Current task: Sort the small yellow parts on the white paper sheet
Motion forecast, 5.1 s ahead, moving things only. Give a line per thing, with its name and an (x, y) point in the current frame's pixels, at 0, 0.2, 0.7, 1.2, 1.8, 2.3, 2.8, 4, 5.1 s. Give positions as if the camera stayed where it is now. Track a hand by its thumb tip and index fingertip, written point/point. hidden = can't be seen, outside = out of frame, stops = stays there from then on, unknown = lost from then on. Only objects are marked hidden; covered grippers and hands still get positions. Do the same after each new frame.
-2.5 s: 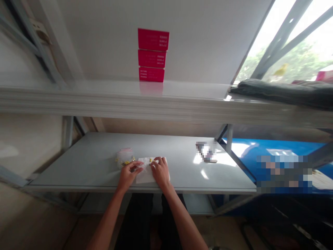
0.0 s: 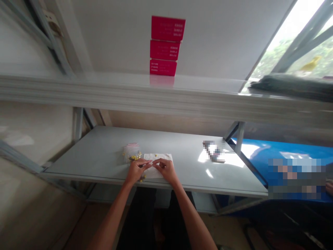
bunch of small yellow parts: (143, 178) (142, 178) (143, 175) (142, 177) (147, 174) (157, 179) hidden hidden hidden
left hand: (152, 164)/(153, 161) (151, 164)/(152, 160) (148, 161)/(148, 157) (151, 163)/(151, 160) (148, 160)/(148, 156) (143, 157)/(149, 162) (150, 165)/(149, 168) stops
right hand: (154, 164)/(153, 164) (154, 164)/(151, 163) (160, 163)/(154, 154) (155, 163)/(154, 161) (157, 161)/(155, 163) (160, 165)/(157, 167) (155, 163)/(154, 163) (156, 164)/(154, 171) (155, 164)/(154, 170)

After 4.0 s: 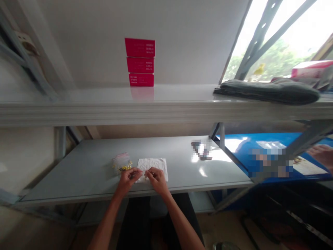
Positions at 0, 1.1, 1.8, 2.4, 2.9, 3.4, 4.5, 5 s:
small clear zip bag: (143, 182) (142, 182) (143, 182) (141, 185) (120, 165) hidden hidden (122, 171)
left hand: (142, 173)/(142, 174) (142, 174)/(141, 176) (143, 173)/(142, 176) (141, 174)/(141, 177) (119, 158)/(117, 155) (123, 164)/(122, 157) (126, 176)/(125, 166) (125, 171)/(127, 168)

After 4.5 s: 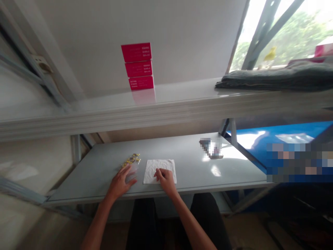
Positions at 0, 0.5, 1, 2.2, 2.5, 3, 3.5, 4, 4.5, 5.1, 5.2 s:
small clear zip bag: hidden (131, 172) (133, 169) (142, 173) (146, 167) (155, 166) (154, 164) (155, 165) (169, 160) (186, 154) (186, 154)
bunch of small yellow parts: hidden hidden hidden hidden (142, 170) (148, 170) (154, 167) (159, 170) stops
left hand: (135, 178)/(133, 168) (133, 172)/(135, 170) (137, 169)/(139, 167) (144, 173)/(145, 174) (142, 168)/(143, 163) (151, 162)/(149, 159) (147, 162)/(146, 155) (148, 163)/(149, 161) (139, 169)/(142, 166) (131, 165)/(131, 164) (133, 165)/(132, 163)
right hand: (157, 168)/(154, 178) (158, 170)/(154, 174) (149, 172)/(146, 174) (152, 174)/(150, 179) (153, 163)/(152, 163) (163, 160)/(160, 162) (162, 164)/(160, 161) (162, 162)/(162, 163) unknown

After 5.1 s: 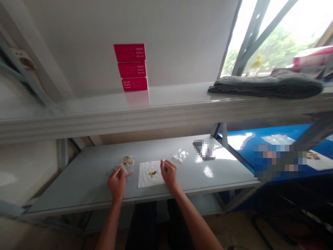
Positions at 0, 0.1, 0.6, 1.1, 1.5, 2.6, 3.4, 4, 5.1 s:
small clear zip bag: (127, 169) (128, 170) (130, 173) (134, 173) (133, 173) (135, 170) (148, 167) (146, 167) (174, 157)
left hand: (123, 168)/(124, 167) (125, 169)/(124, 167) (132, 172)/(132, 164) (136, 173)/(133, 172) (136, 172)/(136, 174) (130, 170)/(132, 166) (142, 164)/(141, 158) (139, 159)/(138, 155) (119, 172)/(119, 170)
right hand: (161, 161)/(162, 171) (152, 166)/(152, 174) (134, 176)/(134, 176) (137, 174)/(135, 176) (139, 174)/(135, 177) (142, 169)/(141, 170) (155, 164)/(153, 165) (155, 166)/(153, 166) (168, 159)/(166, 157)

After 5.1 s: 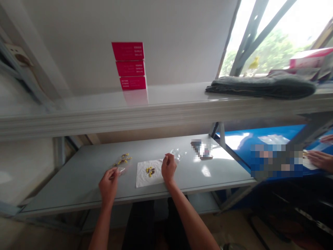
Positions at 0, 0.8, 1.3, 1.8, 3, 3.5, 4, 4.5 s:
small clear zip bag: (122, 169) (126, 173) (126, 175) (123, 176) (144, 166) (147, 165) (148, 165) (171, 158)
left hand: (117, 171)/(117, 170) (125, 176)/(127, 173) (128, 179)/(129, 182) (120, 176)/(121, 175) (136, 159)/(137, 157) (139, 164)/(140, 162) (142, 167)/(145, 165) (129, 170)/(131, 165)
right hand: (166, 158)/(164, 156) (129, 175)/(126, 178) (129, 174)/(130, 183) (130, 177)/(125, 172) (155, 164)/(151, 165) (156, 160)/(154, 161) (154, 162)/(152, 164) (172, 154)/(173, 153)

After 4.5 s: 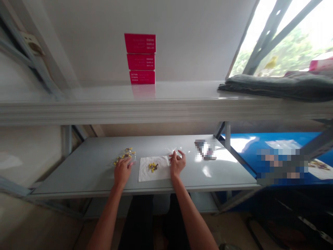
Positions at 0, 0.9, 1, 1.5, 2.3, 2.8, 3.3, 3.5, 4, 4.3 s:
small clear zip bag: hidden (131, 168) (133, 169) (134, 168) (131, 167) (135, 164) (147, 163) stops
left hand: (132, 163)/(134, 160) (131, 166)/(134, 164) (133, 167)/(135, 165) (135, 169)/(136, 169) (130, 167)/(130, 170) (130, 163)/(130, 156) (141, 157)/(141, 152) (143, 157)/(143, 151) (145, 157)/(143, 149) (145, 156)/(143, 148)
right hand: (175, 151)/(176, 151) (134, 164)/(131, 168) (136, 164)/(134, 168) (137, 166)/(135, 170) (138, 168)/(138, 170) (141, 160)/(135, 160) (155, 160)/(154, 158) (157, 160)/(156, 159) stops

